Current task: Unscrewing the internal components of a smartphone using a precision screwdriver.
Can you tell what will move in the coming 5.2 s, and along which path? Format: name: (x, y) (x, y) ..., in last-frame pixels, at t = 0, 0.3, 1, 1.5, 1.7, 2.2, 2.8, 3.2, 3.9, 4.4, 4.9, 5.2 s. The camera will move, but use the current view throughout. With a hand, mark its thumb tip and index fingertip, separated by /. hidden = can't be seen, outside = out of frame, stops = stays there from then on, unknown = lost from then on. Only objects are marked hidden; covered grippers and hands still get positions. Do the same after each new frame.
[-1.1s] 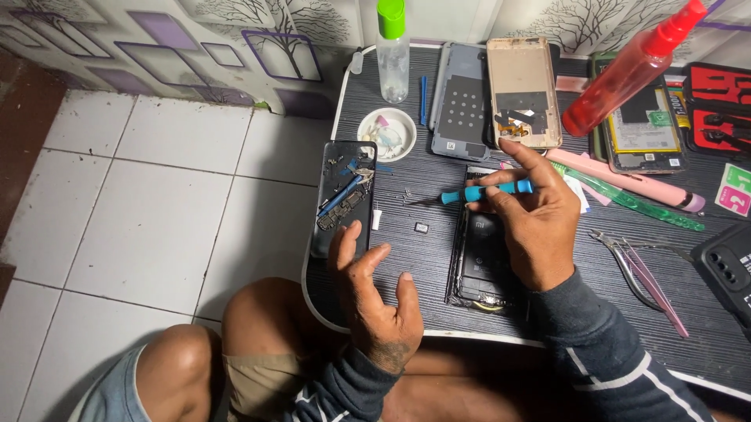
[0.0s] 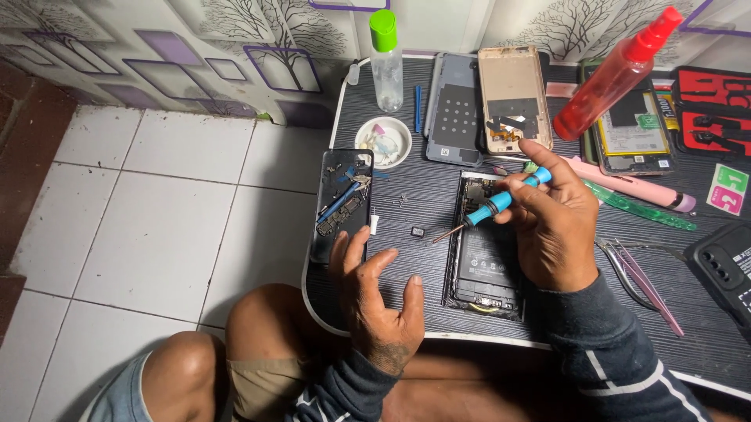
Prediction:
blue precision screwdriver: (490, 207) (494, 208) (496, 201) (499, 202) (498, 201) (498, 202) (501, 203) (510, 202) (488, 203) (474, 206) (468, 208) (496, 204)
left hand: (412, 277)/(395, 257) (415, 276)/(402, 256) (431, 241)/(427, 215) (436, 237)/(439, 227) (436, 236)/(439, 231) (444, 238)/(443, 232) (438, 236)/(433, 239) (435, 239)/(429, 243) (404, 238)/(400, 237) (397, 240)/(398, 235) (393, 243)/(399, 228) (400, 236)/(404, 223)
right hand: (513, 184)/(522, 145) (515, 185)/(525, 146) (516, 176)/(525, 142) (518, 178)/(524, 145) (517, 178)/(524, 144) (518, 179)/(525, 146) (522, 178)/(534, 145) (534, 179)/(557, 141) (497, 196)/(519, 156) (487, 201)/(499, 157) (481, 205)/(487, 161) (520, 194)/(538, 144)

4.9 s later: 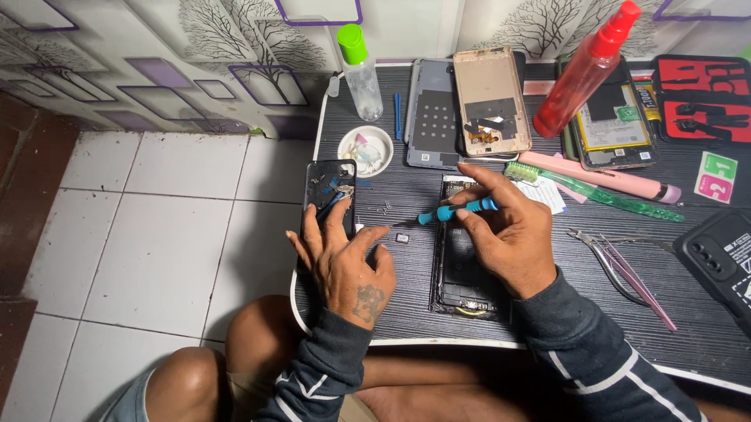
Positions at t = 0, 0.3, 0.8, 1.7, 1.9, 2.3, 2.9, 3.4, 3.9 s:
blue precision screwdriver: (447, 213) (475, 207) (490, 203) (499, 206) (497, 209) (497, 211) (494, 214) (497, 219) (501, 215)
left hand: (379, 251)/(384, 236) (382, 244)/(385, 231) (423, 235)/(416, 224) (420, 230)/(413, 234) (424, 232)/(416, 236) (423, 234)/(418, 236) (424, 232)/(419, 240) (428, 235)/(422, 243) (432, 236)/(428, 240)
right hand: (461, 209)/(462, 165) (498, 196)/(513, 145) (523, 192)/(541, 131) (532, 192)/(552, 132) (528, 199)/(555, 136) (527, 202)/(555, 141) (524, 199)/(555, 140) (501, 217)/(580, 156) (514, 203)/(581, 148)

